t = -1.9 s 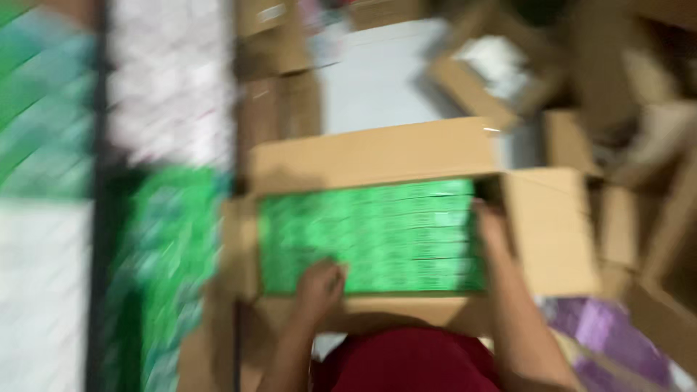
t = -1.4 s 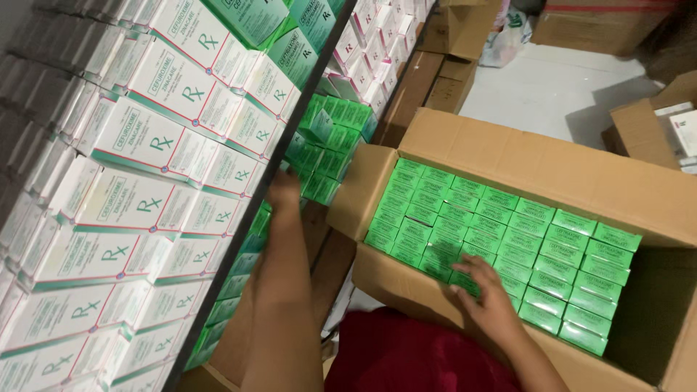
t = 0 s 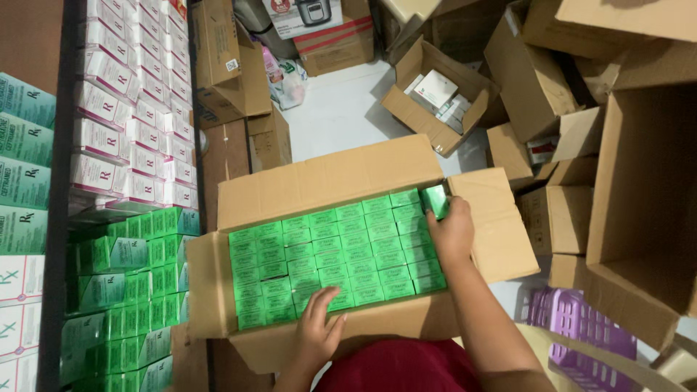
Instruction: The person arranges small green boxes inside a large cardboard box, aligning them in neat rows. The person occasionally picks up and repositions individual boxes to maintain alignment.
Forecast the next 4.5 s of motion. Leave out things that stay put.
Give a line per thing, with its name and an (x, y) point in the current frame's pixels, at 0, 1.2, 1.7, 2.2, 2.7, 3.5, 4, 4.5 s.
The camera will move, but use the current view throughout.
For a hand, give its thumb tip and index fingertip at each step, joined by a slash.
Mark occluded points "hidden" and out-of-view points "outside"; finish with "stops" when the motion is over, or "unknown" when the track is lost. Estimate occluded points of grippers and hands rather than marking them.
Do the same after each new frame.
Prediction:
small green medicine box: (436, 201) (423, 195) stops
small green medicine box: hidden hidden hidden (244, 310) (431, 258) (446, 241) (443, 239) (437, 237)
left hand: (344, 313)/(337, 287) (158, 295)/(117, 297) (133, 276)/(113, 282) (252, 318)/(224, 320) (379, 313)/(362, 274) (371, 308)/(375, 293) (367, 310)/(370, 297) (363, 311)/(366, 299)
right hand: (430, 212)/(448, 200) (339, 298)/(331, 284) (344, 299)/(341, 290) (335, 310)/(324, 283) (429, 284)/(450, 248) (450, 240)/(471, 222) (448, 248)/(460, 220) (449, 252)/(452, 232)

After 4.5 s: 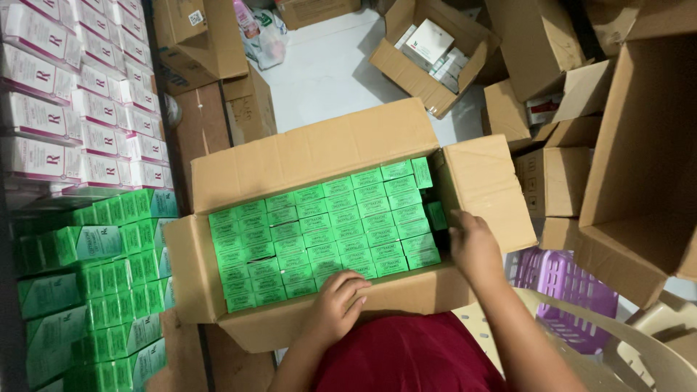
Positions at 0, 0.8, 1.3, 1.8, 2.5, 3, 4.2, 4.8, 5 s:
small green medicine box: hidden hidden hidden hidden hidden hidden (451, 229) (436, 179) (435, 181)
left hand: (364, 298)/(367, 285) (368, 294)/(371, 280) (369, 260)/(372, 245) (367, 268)/(369, 253) (318, 321)/(318, 307) (155, 304)/(113, 306) (422, 239)/(417, 203) (422, 222)/(422, 182) (421, 221)/(421, 183)
right hand: (450, 231)/(453, 209) (427, 202)/(412, 214) (429, 199)/(421, 204) (418, 194)/(405, 198) (428, 195)/(422, 198) (332, 298)/(326, 275) (445, 240)/(466, 224) (432, 190)/(451, 172) (430, 187)/(445, 171)

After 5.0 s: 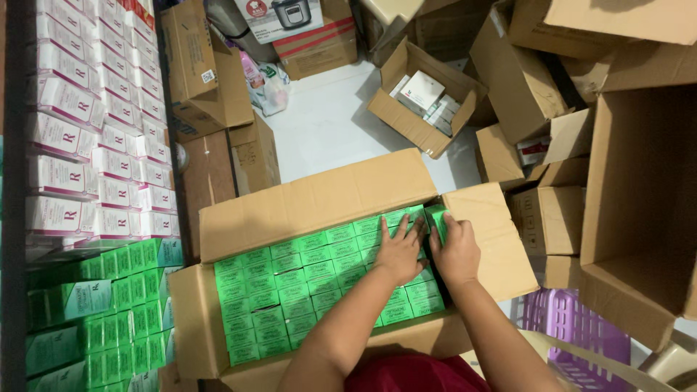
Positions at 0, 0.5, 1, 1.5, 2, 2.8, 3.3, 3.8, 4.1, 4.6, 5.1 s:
small green medicine box: (416, 213) (416, 213) (416, 213) (416, 213) (416, 213) (436, 207) (433, 202) (434, 201) (430, 204) (424, 208) (419, 212)
small green medicine box: (438, 223) (434, 217) (437, 220) (430, 241) hidden hidden hidden hidden hidden hidden hidden
left hand: (426, 264)/(424, 225) (427, 263)/(423, 225) (426, 262)/(425, 223) (421, 260)/(425, 224) (420, 259)/(425, 225) (437, 246)/(433, 212) (440, 233)/(425, 225) (431, 229)/(434, 220) (388, 248)/(397, 235) (382, 262)/(390, 251) (369, 279)/(378, 270)
right hand: (433, 230)/(447, 214) (438, 237)/(440, 214) (436, 243)/(433, 216) (430, 257)/(437, 239) (423, 241)/(426, 225) (428, 243)/(426, 228) (416, 234)/(413, 226) (427, 242)/(431, 228) (418, 217)/(425, 205) (419, 212)/(414, 211) (417, 222)/(421, 223)

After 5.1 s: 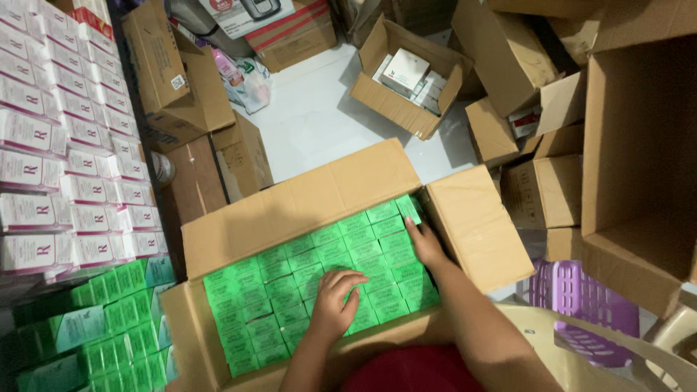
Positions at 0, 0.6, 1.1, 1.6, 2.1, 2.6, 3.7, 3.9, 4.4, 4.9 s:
left hand: (356, 290)/(364, 280) (373, 304)/(382, 293) (374, 321)/(381, 309) (366, 313)/(374, 300) (426, 231)/(433, 209) (438, 255)/(438, 226) (419, 293)/(425, 261) (419, 293)/(426, 262) (409, 292)/(411, 256) (292, 353)/(271, 336)
right hand: (408, 219)/(414, 217) (406, 243)/(413, 245) (421, 220)/(423, 228) (419, 236)/(428, 236) (415, 241)/(428, 226) (414, 238)/(421, 216) (423, 238)/(430, 237) (426, 235)/(434, 235) (425, 230)/(428, 232) (406, 279)/(413, 256)

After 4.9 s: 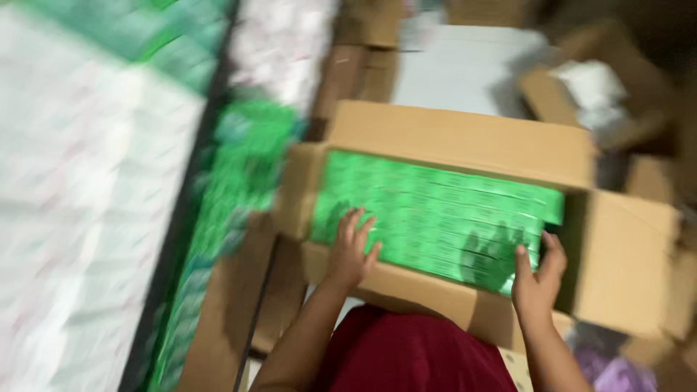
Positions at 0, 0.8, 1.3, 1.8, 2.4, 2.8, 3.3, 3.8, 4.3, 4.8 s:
small green medicine box: hidden hidden (243, 131) (309, 181) (502, 277) (582, 230) (571, 219) (588, 216) (586, 238) (578, 225)
small green medicine box: hidden hidden hidden (310, 204) (525, 264) (515, 252) (510, 248) (505, 248) (510, 218) (510, 218)
left hand: (375, 244)/(369, 219) (249, 140)/(222, 130) (246, 139)/(219, 122) (321, 194)/(297, 183) (460, 264)/(467, 235) (451, 255)/(453, 233) (449, 260)/(452, 238) (449, 262)/(451, 239) (483, 243)/(503, 214) (531, 257)/(546, 220)
right hand: (520, 249)/(539, 235) (401, 275)/(401, 266) (397, 280)/(400, 272) (410, 271)/(416, 245) (511, 295)/(538, 283) (572, 235)/(603, 237) (556, 223)/(586, 220) (577, 220)/(607, 218) (580, 237)/(613, 243) (572, 235)/(603, 222)

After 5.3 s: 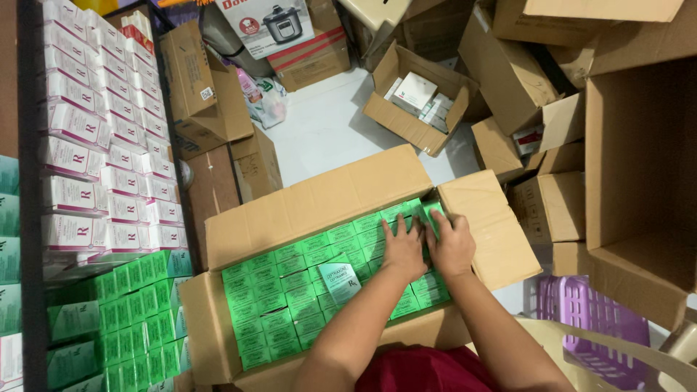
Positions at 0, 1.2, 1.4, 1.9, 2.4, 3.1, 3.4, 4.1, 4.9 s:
small green medicine box: (340, 282) (340, 282) (340, 282) (367, 295) (440, 252) (432, 244) (438, 242) (452, 232) (455, 223)
left hand: (427, 264)/(423, 222) (423, 264)/(416, 227) (370, 259)/(356, 229) (377, 298)/(357, 268) (409, 291)/(408, 261) (412, 249)/(423, 232) (420, 241)/(430, 241) (434, 228)/(445, 226) (429, 235)/(440, 224)
right hand: (428, 226)/(433, 211) (426, 250)/(428, 225) (426, 257)/(431, 235) (385, 300)/(375, 269) (436, 251)/(453, 225) (437, 263)/(446, 243) (435, 273)/(445, 250) (435, 253)/(434, 248) (427, 245)/(426, 247)

